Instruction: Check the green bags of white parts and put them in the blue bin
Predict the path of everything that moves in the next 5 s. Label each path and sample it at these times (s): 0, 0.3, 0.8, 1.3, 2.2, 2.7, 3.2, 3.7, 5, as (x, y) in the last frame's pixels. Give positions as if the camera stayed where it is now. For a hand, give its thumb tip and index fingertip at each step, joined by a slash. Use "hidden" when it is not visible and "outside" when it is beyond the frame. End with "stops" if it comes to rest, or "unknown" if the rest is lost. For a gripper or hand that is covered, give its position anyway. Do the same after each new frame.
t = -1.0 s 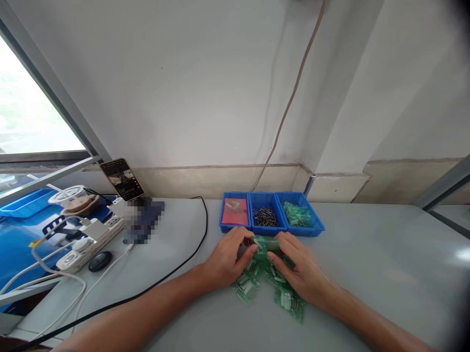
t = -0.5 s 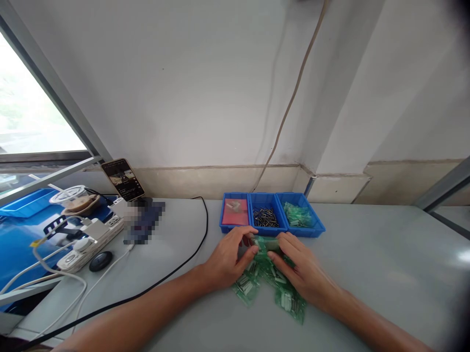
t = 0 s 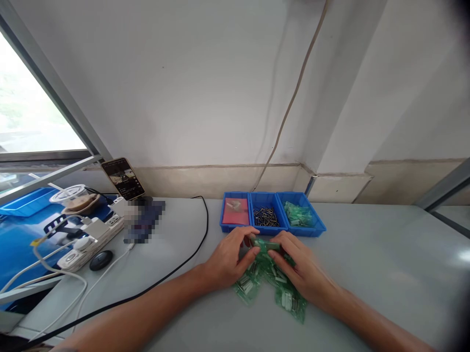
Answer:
green bag of white parts: (263, 244) (263, 243) (262, 248) (262, 245) (264, 237) (264, 247) (261, 246) (264, 242) (298, 217)
left hand: (256, 250)/(258, 233) (257, 251)/(257, 237) (260, 253)/(258, 252) (258, 249)/(251, 253) (250, 243)/(259, 234) (257, 246)/(257, 249) (249, 244)/(260, 233) (257, 247)/(249, 256) (258, 249)/(258, 255)
right hand: (273, 251)/(273, 256) (273, 250)/(281, 261) (270, 255)/(268, 256) (272, 252)/(270, 254) (279, 247)/(267, 239) (274, 248)/(271, 241) (278, 247)/(268, 243) (278, 243)/(277, 232) (305, 226)/(305, 225)

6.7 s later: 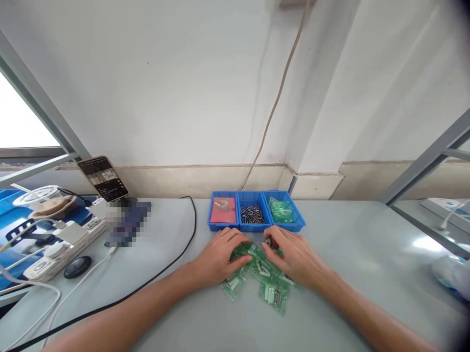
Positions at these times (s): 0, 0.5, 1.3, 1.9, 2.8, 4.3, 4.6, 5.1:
green bag of white parts: (269, 242) (250, 241) stops
left hand: (251, 259)/(252, 244) (245, 247)/(243, 248) (247, 248)/(242, 248) (246, 246)/(241, 249) (247, 249)/(243, 249) (241, 248)/(251, 237) (240, 239)/(237, 247) (245, 244)/(240, 248)
right hand: (266, 244)/(267, 244) (256, 247)/(258, 249) (258, 243)/(259, 249) (256, 242)/(263, 252) (253, 245)/(262, 255) (256, 240)/(269, 253) (256, 243)/(257, 239) (254, 244)/(263, 252)

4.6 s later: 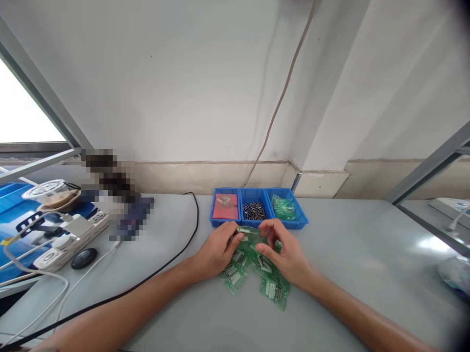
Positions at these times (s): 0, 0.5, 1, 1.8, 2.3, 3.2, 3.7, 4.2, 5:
green bag of white parts: (248, 235) (251, 236) (250, 238) (250, 242) (247, 239) (250, 240) (252, 237) (280, 216) (283, 209)
left hand: (242, 235)/(239, 243) (247, 241)/(242, 245) (247, 245)/(247, 226) (244, 245)/(253, 236) (247, 245)/(247, 244) (249, 246)/(248, 240) (247, 243)/(245, 243) (246, 244)/(248, 244) (250, 249)/(251, 245)
right hand: (258, 240)/(259, 235) (256, 240)/(265, 249) (258, 238)/(267, 248) (257, 243)/(269, 257) (258, 242)/(253, 239) (259, 241)/(256, 243) (257, 241)/(260, 248) (284, 220)/(278, 216) (288, 218)/(283, 218)

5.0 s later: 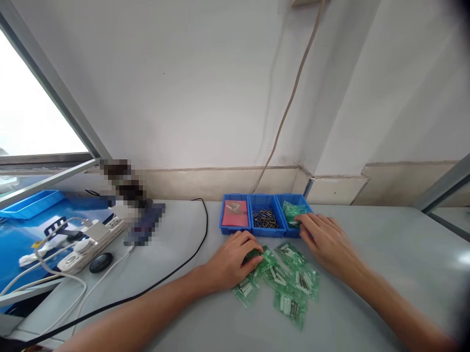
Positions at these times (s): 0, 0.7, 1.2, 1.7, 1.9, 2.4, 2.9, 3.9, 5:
right hand: (301, 226)/(296, 226) (288, 231)/(293, 231) (276, 254)/(279, 255) (268, 263)/(269, 259) (268, 262)/(271, 263) (269, 258)/(267, 253) (271, 257)/(271, 259) (273, 260)/(272, 265) (275, 258)/(270, 262)

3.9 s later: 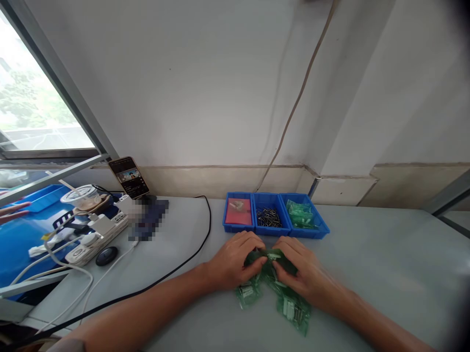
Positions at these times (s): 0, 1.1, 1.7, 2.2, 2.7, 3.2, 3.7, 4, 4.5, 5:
green bag of white parts: (270, 255) (272, 257) (272, 259) (272, 259) (272, 257) (265, 241) (273, 252) stops
left hand: (264, 259)/(265, 255) (268, 262)/(265, 259) (270, 265)/(263, 264) (268, 262)/(263, 264) (267, 260)/(262, 264) (254, 241)/(253, 248) (264, 257)/(263, 255) (264, 257)/(263, 256) stops
right hand: (277, 259)/(276, 265) (279, 257)/(274, 262) (279, 259)/(275, 262) (276, 260)/(274, 262) (279, 259)/(274, 262) (278, 245)/(277, 252) (281, 256)/(279, 259) (280, 257)/(279, 256) (277, 259)/(275, 259) (282, 257)/(275, 257)

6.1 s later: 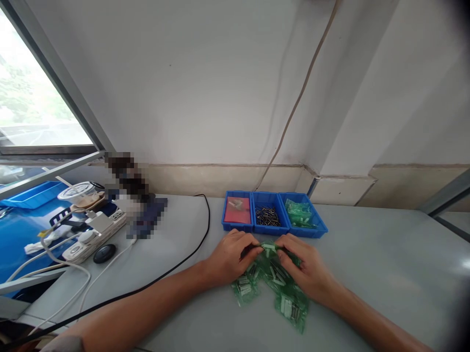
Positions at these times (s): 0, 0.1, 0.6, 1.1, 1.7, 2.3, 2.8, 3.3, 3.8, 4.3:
right hand: (281, 250)/(277, 258) (281, 250)/(278, 259) (276, 258)/(272, 256) (278, 251)/(276, 250) (278, 255)/(277, 256) (280, 249)/(274, 249) (278, 252)/(277, 252) (279, 252)/(273, 248) stops

